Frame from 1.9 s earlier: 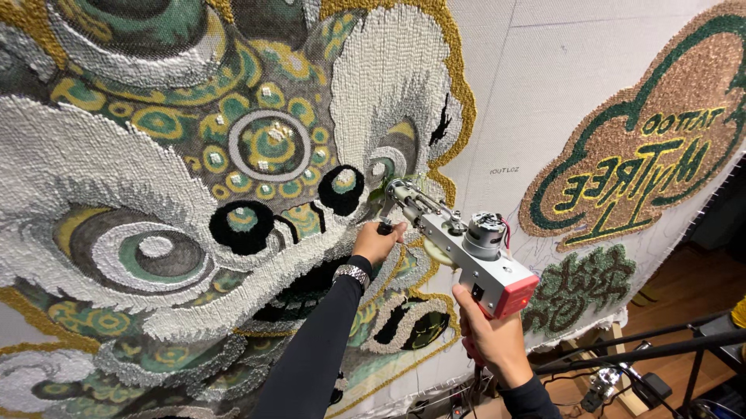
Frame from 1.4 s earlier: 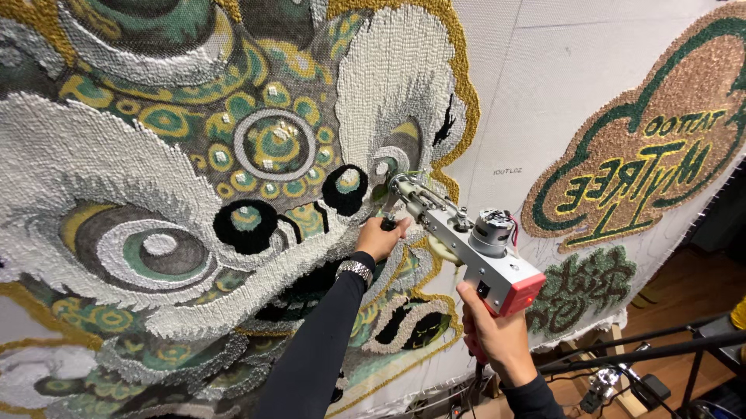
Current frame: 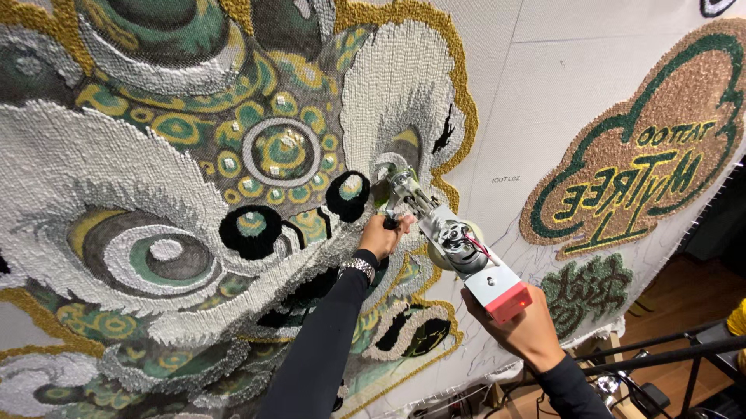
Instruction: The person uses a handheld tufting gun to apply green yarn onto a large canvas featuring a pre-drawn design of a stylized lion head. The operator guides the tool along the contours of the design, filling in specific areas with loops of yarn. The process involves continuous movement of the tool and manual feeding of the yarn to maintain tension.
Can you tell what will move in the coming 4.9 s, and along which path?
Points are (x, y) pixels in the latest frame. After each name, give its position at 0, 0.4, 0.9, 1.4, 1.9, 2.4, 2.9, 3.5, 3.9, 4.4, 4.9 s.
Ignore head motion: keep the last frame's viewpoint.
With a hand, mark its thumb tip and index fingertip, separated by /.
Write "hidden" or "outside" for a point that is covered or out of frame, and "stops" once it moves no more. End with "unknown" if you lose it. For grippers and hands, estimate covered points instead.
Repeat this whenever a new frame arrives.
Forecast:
silver and red tufting gun: (459, 249) (462, 248) (463, 246) (466, 245) (474, 234) (515, 225) (583, 238) (572, 280) (590, 286) (573, 290) (572, 288)
left hand: (409, 219)/(406, 231) (404, 222)/(403, 228) (403, 218)/(403, 225) (401, 214)/(407, 226) (411, 209)/(412, 215) (432, 226)/(446, 220) (478, 236)/(480, 239) (473, 263)/(462, 276) (414, 219)/(404, 221) (426, 229)/(420, 232) (421, 220)/(422, 221)
right hand: (468, 301)/(472, 286) (467, 298)/(474, 284) (477, 296)/(489, 281) (492, 297)/(498, 267) (514, 277)/(505, 230) (541, 276)/(544, 236) (612, 291)/(598, 281) (595, 331)/(567, 317) (596, 333)/(573, 325) (577, 337)/(568, 343) (575, 334)/(569, 333)

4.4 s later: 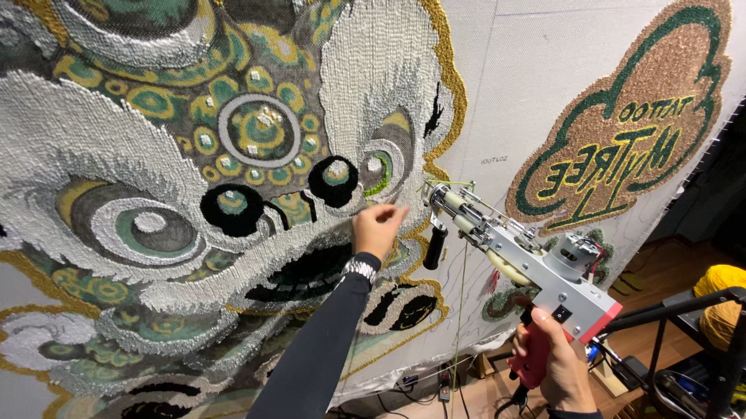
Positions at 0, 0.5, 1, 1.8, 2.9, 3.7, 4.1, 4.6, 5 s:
silver and red tufting gun: (539, 268) (536, 265) (523, 257) (515, 244) (449, 239) (445, 244) (448, 239) (447, 233) (446, 229)
left hand: (401, 208)/(396, 211) (399, 199)/(400, 201) (431, 243)/(435, 230) (434, 238)/(431, 248) (391, 220)/(383, 230) (378, 215)/(363, 219) (381, 209)/(371, 223) (381, 200)/(369, 214) (382, 196)/(368, 211)
right hand: (538, 312)/(531, 318) (535, 309)/(532, 309) (536, 295)/(511, 296) (523, 283)/(508, 286) (437, 274)/(445, 280) (430, 277)/(435, 296) (432, 274)/(437, 290) (431, 267)/(436, 286) (431, 268)/(435, 282)

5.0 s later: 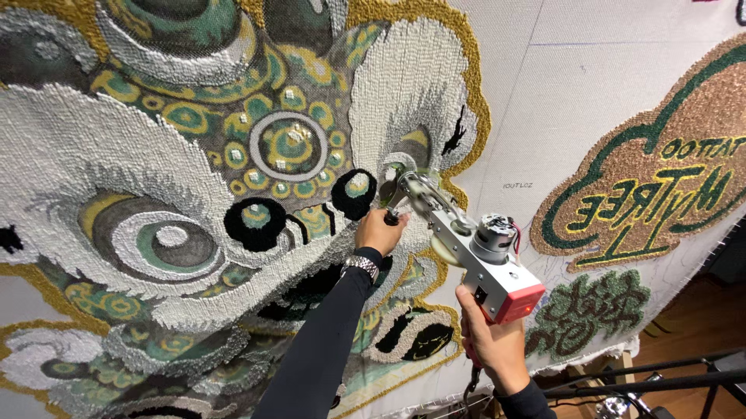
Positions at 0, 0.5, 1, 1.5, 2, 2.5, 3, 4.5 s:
silver and red tufting gun: (476, 254) (472, 250) (477, 247) (487, 245) (572, 266) (565, 267) (547, 261) (544, 263)
left hand: (409, 216)/(394, 230) (412, 215)/(396, 229) (411, 211)/(398, 228) (423, 213)/(410, 224) (475, 247)/(473, 253) (472, 258)/(473, 260) (458, 261)/(461, 268) (463, 265)/(449, 273)
right hand: (462, 294)/(466, 309) (462, 298)/(467, 294) (465, 294)/(467, 302) (474, 292)/(479, 307) (580, 312)/(548, 303) (582, 315)/(555, 314) (564, 306)/(553, 317) (558, 302)/(541, 309)

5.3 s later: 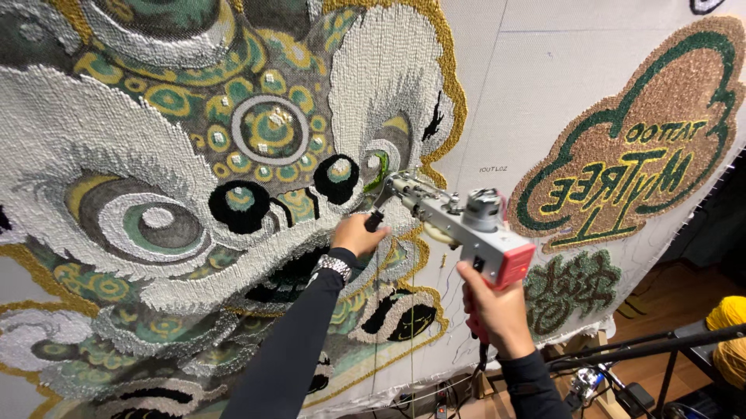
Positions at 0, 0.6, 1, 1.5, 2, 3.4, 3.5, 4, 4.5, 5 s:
silver and red tufting gun: (466, 230) (460, 241) (461, 235) (459, 230) (462, 230) (461, 224) (462, 225) (467, 230) (515, 230) (539, 242)
left hand: (389, 230)/(373, 235) (361, 211)/(349, 206) (362, 208)/(349, 203) (361, 206)/(350, 199) (361, 204)/(351, 195) (360, 199)/(352, 189) (359, 199)/(352, 189) (366, 204)/(361, 200) (431, 227)/(437, 222) (446, 241)/(447, 243)
right hand: (462, 269)/(468, 275) (446, 277)/(448, 282) (446, 269)/(447, 275) (444, 265)/(446, 274) (444, 263)/(445, 273) (445, 259)/(447, 268) (445, 261)/(448, 271) (451, 267)/(455, 276) (520, 271)/(497, 270) (551, 286)/(525, 285)

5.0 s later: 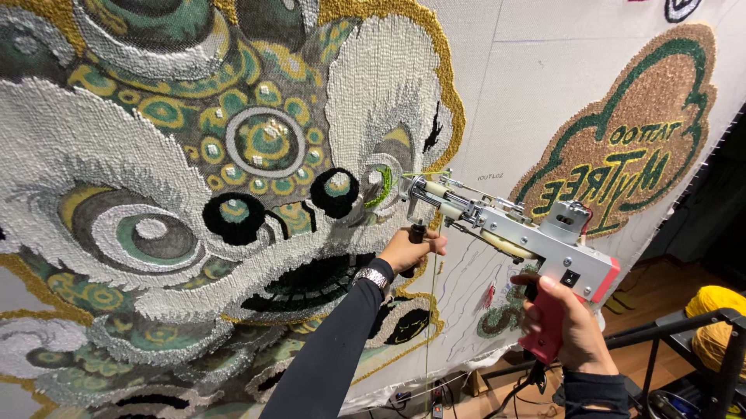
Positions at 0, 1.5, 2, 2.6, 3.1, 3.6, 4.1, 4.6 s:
silver and red tufting gun: (532, 240) (518, 250) (514, 247) (507, 244) (481, 242) (451, 245) (458, 241) (461, 235)
left hand: (441, 241)/(441, 243) (437, 254)/(435, 257) (435, 251)/(427, 255) (432, 248)/(427, 253) (411, 242)/(408, 243) (365, 224)/(357, 225) (360, 220)/(354, 216) (362, 217)/(355, 211)
right hand: (546, 282)/(520, 282) (532, 286)/(520, 296) (529, 282)/(519, 296) (519, 279)/(502, 290) (480, 282)/(476, 286) (446, 282)/(452, 292) (448, 275)/(455, 300) (450, 271)/(456, 291)

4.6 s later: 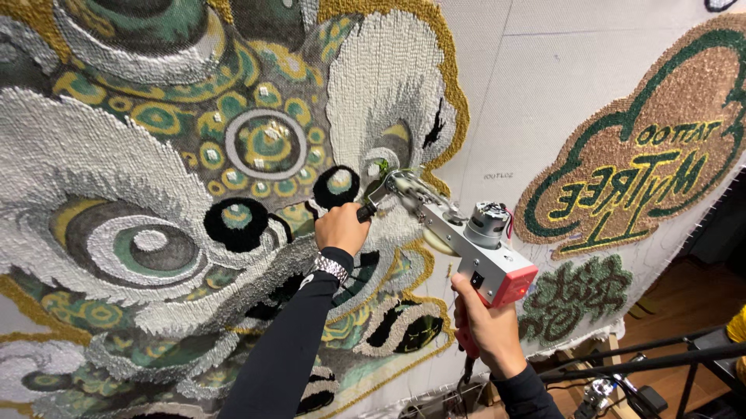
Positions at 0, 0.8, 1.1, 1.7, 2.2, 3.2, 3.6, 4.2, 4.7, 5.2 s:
silver and red tufting gun: (470, 240) (470, 233) (471, 231) (466, 231) (516, 235) (529, 251) (523, 249) (524, 257) stops
left hand: (367, 220)/(360, 214) (370, 214)/(363, 213) (372, 216)/(364, 210) (372, 215)/(366, 213) (440, 231)/(440, 225) (447, 253)/(446, 257) (442, 250)/(440, 253) (440, 253)/(436, 259) (439, 255)/(435, 260) (433, 255)/(433, 259)
right hand: (457, 279)/(464, 300) (459, 274)/(465, 297) (461, 275)/(465, 294) (458, 276)/(461, 287) (525, 282)/(507, 280) (547, 295)/(538, 311) (537, 290)/(527, 303) (538, 298)/(531, 314) (535, 299)/(525, 311) (533, 302)/(502, 306)

